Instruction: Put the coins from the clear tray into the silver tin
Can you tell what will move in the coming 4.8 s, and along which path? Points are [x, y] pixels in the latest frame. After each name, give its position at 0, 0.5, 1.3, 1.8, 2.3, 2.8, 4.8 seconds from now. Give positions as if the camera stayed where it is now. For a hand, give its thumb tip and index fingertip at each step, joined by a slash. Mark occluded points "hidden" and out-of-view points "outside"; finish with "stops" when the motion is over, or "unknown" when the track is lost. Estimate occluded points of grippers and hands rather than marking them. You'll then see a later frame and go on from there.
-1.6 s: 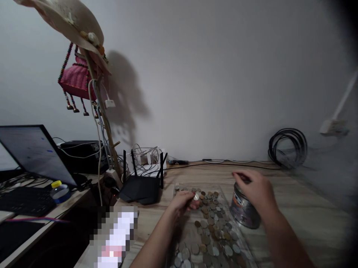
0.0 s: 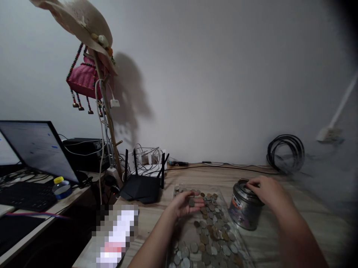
left hand: [193, 192]/[199, 195] [188, 187]/[197, 192] [186, 187]/[191, 189] [186, 189]/[191, 190] [188, 190]/[192, 191] [189, 191]/[193, 192] [187, 191]/[189, 192]
right hand: [248, 184]/[248, 186] [249, 184]/[248, 185] [247, 183]/[247, 185] [209, 210]/[208, 207] outside/[216, 254] outside outside

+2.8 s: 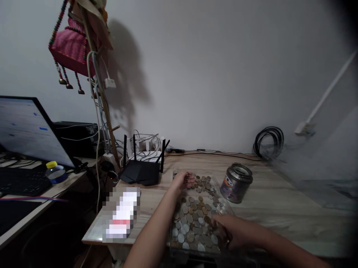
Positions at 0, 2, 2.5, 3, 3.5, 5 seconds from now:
handful of coins: hidden [183, 180] [186, 186] [185, 184] [188, 188] [188, 182]
left hand: [188, 174]/[192, 174] [186, 173]/[189, 174] [191, 177]/[193, 184] [187, 174]/[189, 179] [193, 182]/[196, 185] [191, 180]/[195, 176]
right hand: [234, 250]/[217, 234] [201, 247]/[194, 243] [193, 186]/[192, 183] [206, 245]/[199, 233] [199, 202]/[195, 202] [240, 162]/[239, 161]

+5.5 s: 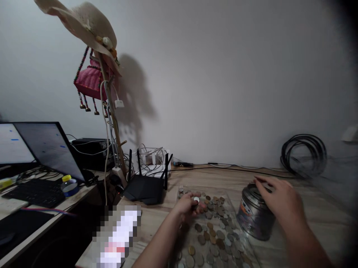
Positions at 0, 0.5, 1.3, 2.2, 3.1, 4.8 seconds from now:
silver coin: [196, 199] [202, 205] hidden hidden hidden hidden
left hand: [200, 202]/[200, 196] [206, 210]/[206, 197] [204, 209]/[205, 200] [195, 193]/[201, 195] [193, 188]/[207, 195] [195, 194]/[199, 195]
right hand: [254, 183]/[252, 181] [205, 208]/[198, 211] [259, 186]/[260, 185] unknown

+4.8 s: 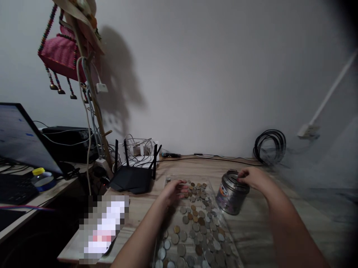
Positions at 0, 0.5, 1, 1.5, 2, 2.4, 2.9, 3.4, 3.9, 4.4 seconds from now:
handful of coins: hidden hidden hidden hidden hidden [186, 231] [178, 230] [188, 207] [183, 189] [188, 194]
left hand: [182, 181]/[186, 182] [182, 183]/[185, 183] [196, 214]/[195, 213] [194, 262]/[201, 256] [200, 263]/[197, 264] [186, 214]/[188, 215] [179, 212]/[183, 215] [194, 191]/[200, 201] [187, 184]/[189, 182] [194, 184]/[197, 197]
right hand: [239, 177]/[240, 177] [191, 222]/[189, 202] [220, 267]/[206, 237] outside/[209, 265] outside [199, 221]/[196, 219] outside/[202, 267] [192, 193]/[194, 199] [239, 173]/[240, 175] [213, 177]/[209, 174]

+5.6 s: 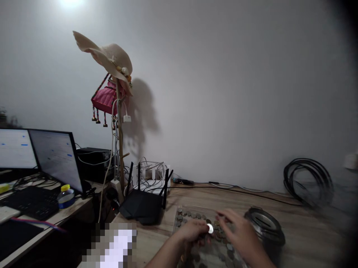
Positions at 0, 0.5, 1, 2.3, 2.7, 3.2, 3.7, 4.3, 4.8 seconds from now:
handful of coins: [201, 235] [198, 234] [197, 233] [198, 232] [196, 234] [199, 233] [198, 231] [198, 228] [198, 225]
left hand: [211, 227]/[214, 235] [207, 230]/[212, 229] [207, 222]/[208, 228] [203, 228]/[209, 224] [202, 220]/[207, 224] [202, 219]/[213, 229] [201, 217]/[209, 223] [199, 213]/[207, 221] [198, 213]/[207, 219]
right hand: [223, 221]/[218, 215] [252, 212]/[249, 208] [261, 215]/[260, 214] [256, 211]/[255, 204] [204, 237]/[200, 236] [223, 218]/[219, 218] [267, 216]/[265, 215] [200, 239]/[196, 238] [265, 219]/[263, 218]

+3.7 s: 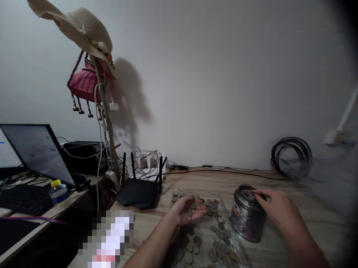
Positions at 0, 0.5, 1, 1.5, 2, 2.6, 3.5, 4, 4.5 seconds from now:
left hand: [194, 198]/[202, 202] [192, 195]/[200, 201] [191, 195]/[200, 199] [192, 195]/[201, 200] [191, 190]/[206, 196] [192, 191]/[204, 198] [202, 241]/[200, 225] [188, 250]/[191, 256] [180, 225]/[185, 224]
right hand: [255, 192]/[253, 191] [193, 217]/[189, 216] [252, 194]/[251, 193] unknown

